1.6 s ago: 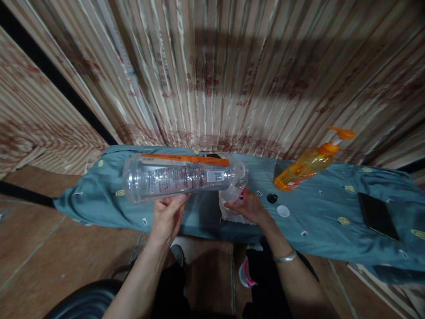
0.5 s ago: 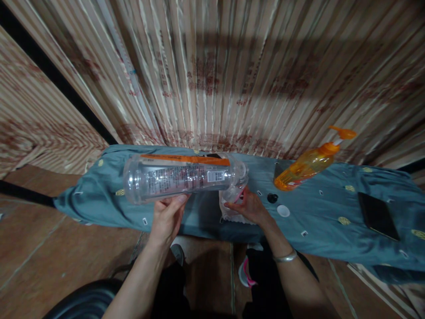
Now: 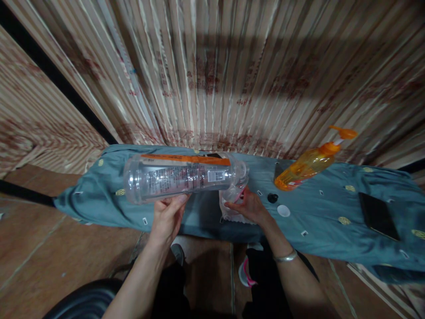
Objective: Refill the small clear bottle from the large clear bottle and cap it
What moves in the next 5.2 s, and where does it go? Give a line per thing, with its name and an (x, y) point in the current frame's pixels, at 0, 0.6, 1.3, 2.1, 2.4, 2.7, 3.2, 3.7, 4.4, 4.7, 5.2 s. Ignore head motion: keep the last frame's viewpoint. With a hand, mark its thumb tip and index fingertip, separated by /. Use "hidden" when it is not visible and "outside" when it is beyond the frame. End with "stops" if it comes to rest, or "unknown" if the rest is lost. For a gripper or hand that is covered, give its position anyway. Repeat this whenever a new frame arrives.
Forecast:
left hand: (190, 194)/(180, 195) (190, 193)/(180, 192) (189, 194)/(180, 196) (190, 193)/(181, 196) (189, 193)/(182, 194) (190, 193)/(182, 194) (190, 194)/(181, 194) (188, 194)/(180, 196) (186, 194)/(179, 192) (186, 195)/(182, 186) (185, 194)/(180, 191)

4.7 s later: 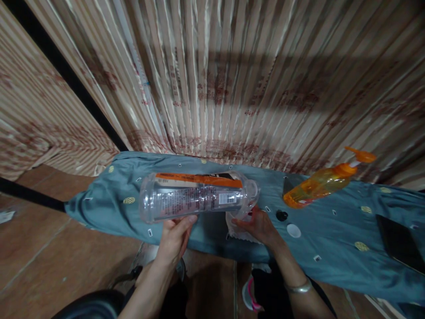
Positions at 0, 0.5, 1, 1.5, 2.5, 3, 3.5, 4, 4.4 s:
large clear bottle with orange-striped label: (195, 197) (193, 197) (192, 199) (190, 199) stops
left hand: (197, 213)/(192, 202) (196, 213)/(190, 207) (197, 214)/(192, 209) (196, 213)/(190, 209) (200, 216)/(191, 212) stops

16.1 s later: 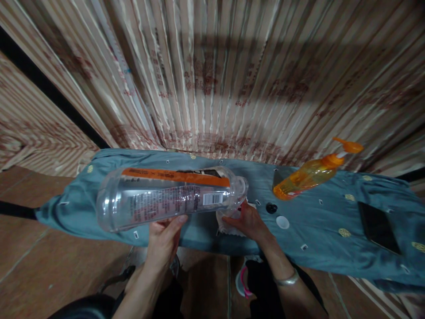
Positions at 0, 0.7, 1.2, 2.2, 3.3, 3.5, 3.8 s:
left hand: (187, 212)/(178, 223) (188, 212)/(178, 225) (187, 214)/(177, 225) (188, 212)/(182, 220) (188, 211)/(181, 214) stops

